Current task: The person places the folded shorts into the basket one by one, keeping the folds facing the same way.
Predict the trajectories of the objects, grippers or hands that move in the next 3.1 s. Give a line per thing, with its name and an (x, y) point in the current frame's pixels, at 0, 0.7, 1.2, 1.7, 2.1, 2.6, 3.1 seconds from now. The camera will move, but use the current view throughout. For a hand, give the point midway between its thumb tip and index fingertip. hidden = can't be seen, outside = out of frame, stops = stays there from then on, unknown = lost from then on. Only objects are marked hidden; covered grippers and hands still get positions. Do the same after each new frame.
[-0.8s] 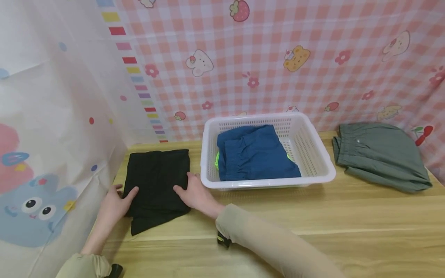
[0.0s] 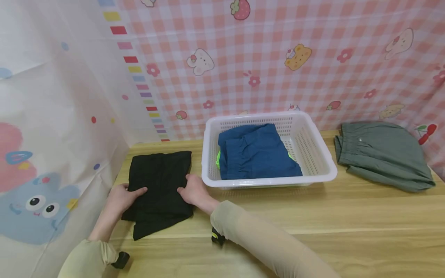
black folded shorts: (159, 192) (156, 196) (153, 199) (147, 195) (148, 187) (163, 171) (189, 153)
left hand: (140, 184) (145, 183) (135, 184) (125, 184) (125, 179) (136, 166) (159, 151)
right hand: (184, 180) (182, 181) (177, 182) (170, 176) (172, 167) (186, 152) (210, 133)

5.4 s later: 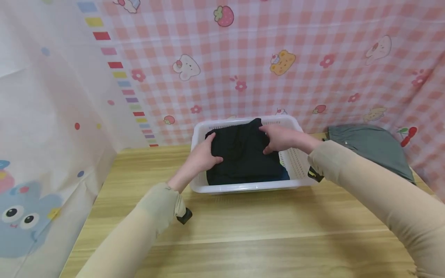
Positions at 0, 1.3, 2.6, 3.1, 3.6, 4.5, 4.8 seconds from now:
left hand: (217, 145) (220, 159) (219, 156) (222, 149) (236, 146) (278, 158) (295, 163)
right hand: (258, 139) (259, 152) (259, 153) (263, 148) (271, 148) (308, 155) (331, 153)

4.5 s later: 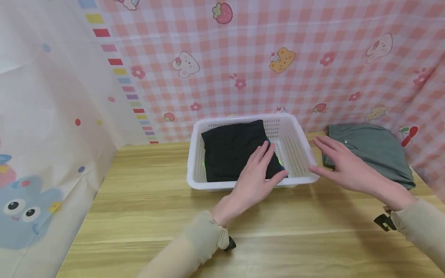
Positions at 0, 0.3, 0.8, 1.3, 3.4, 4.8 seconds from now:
gray-green folded shorts: (371, 151) (371, 151) (371, 151) (366, 155) (360, 185) (361, 196)
left hand: (277, 156) (293, 161) (312, 164) (329, 175) (326, 178) (322, 183)
right hand: (307, 154) (330, 152) (363, 151) (383, 153) (373, 189) (370, 194)

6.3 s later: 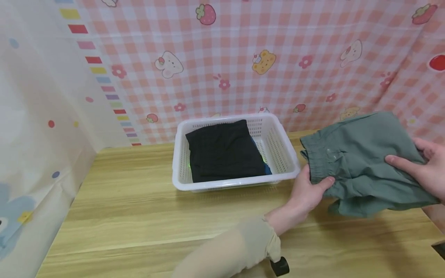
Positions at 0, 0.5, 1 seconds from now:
gray-green folded shorts: (366, 164) (339, 140) hidden
left hand: (322, 165) (300, 149) unknown
right hand: (379, 148) (354, 122) unknown

